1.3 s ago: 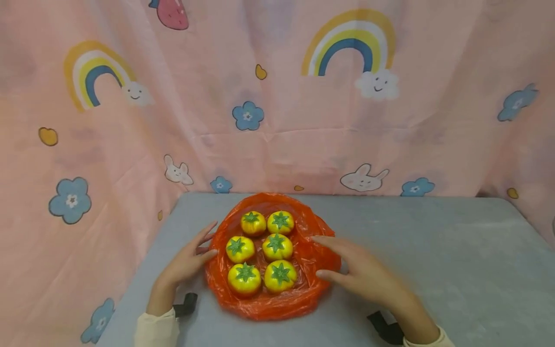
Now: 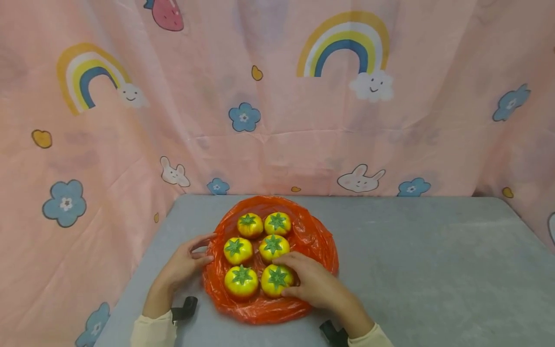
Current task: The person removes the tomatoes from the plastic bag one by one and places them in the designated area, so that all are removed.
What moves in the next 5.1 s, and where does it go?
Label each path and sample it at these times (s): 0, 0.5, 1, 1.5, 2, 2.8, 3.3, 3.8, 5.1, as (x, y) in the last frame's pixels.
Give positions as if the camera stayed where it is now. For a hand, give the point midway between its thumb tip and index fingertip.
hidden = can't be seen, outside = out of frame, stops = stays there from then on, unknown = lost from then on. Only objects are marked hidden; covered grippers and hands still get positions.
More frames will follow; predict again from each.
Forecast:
yellow tomato with green top: (277, 280) (277, 283) (278, 277) (285, 276) (298, 261) (330, 240) (344, 237) (345, 238) (354, 242)
right hand: (284, 276) (284, 280) (286, 275) (293, 272) (305, 259) (338, 238) (351, 233) (353, 235) (361, 239)

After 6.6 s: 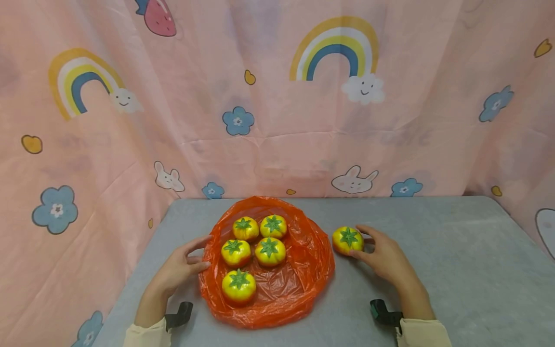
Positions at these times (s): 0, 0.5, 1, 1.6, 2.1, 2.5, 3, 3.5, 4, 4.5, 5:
yellow tomato with green top: (271, 253) (271, 253) (271, 253) (271, 253) (270, 253) (268, 254) (266, 256) (266, 257) (276, 258) (290, 261) (299, 268)
right hand: (359, 238) (328, 237) (291, 231) (278, 240) (276, 244) (276, 249) (273, 254) (273, 254) (283, 255) (297, 258) (306, 265)

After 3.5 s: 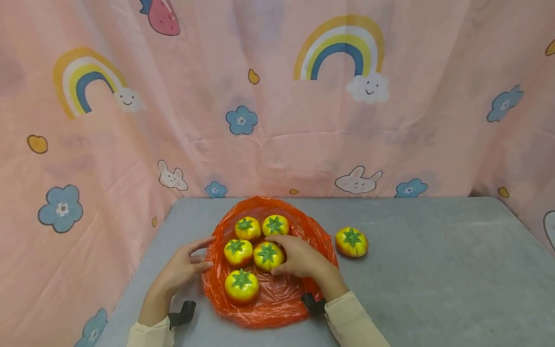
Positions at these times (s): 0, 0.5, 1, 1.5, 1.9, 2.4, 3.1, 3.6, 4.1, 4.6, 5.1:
yellow tomato with green top: (269, 256) (279, 258) (293, 261) (302, 268) (303, 273) (325, 265) (345, 254) (359, 247) (374, 241) (383, 239) (387, 240)
right hand: (276, 254) (286, 256) (300, 259) (309, 266) (310, 270) (331, 263) (351, 253) (365, 245) (380, 238) (390, 235) (394, 235)

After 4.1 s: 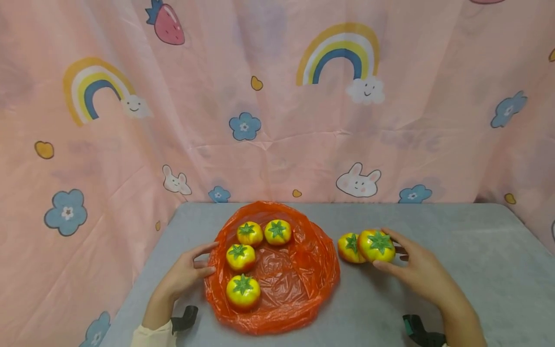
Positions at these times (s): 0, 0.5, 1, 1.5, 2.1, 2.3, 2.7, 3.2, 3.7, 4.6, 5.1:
yellow tomato with green top: (376, 247) (386, 245) stops
right hand: (382, 244) (392, 241) (396, 241) (393, 244) (392, 245) (393, 245) (393, 245) (392, 245) (393, 245) (391, 241) (343, 236)

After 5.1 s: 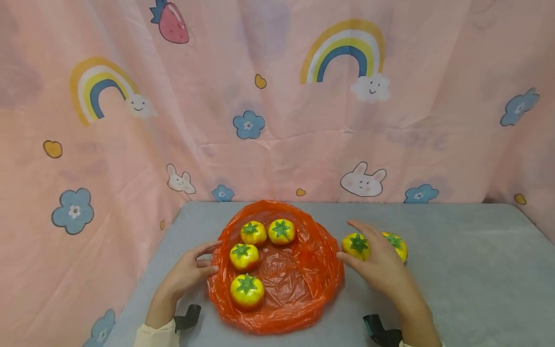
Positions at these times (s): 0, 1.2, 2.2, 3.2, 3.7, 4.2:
yellow tomato with green top: (247, 291) (246, 291) (273, 279) (281, 275) (283, 276) (301, 270)
right hand: (348, 237) (252, 283) (278, 279) (291, 274) (290, 275) (307, 270)

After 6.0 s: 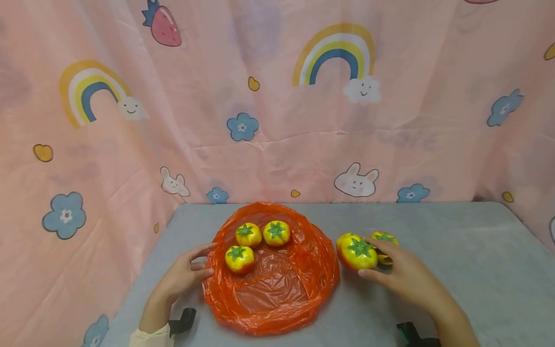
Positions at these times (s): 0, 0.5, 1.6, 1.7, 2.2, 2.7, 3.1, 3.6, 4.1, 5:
yellow tomato with green top: (358, 254) (386, 244) (418, 241) (417, 242) (418, 247) stops
right hand: (365, 254) (394, 242) (428, 239) (428, 239) (427, 244) (425, 247) (426, 247) (427, 247) (427, 242) (287, 228)

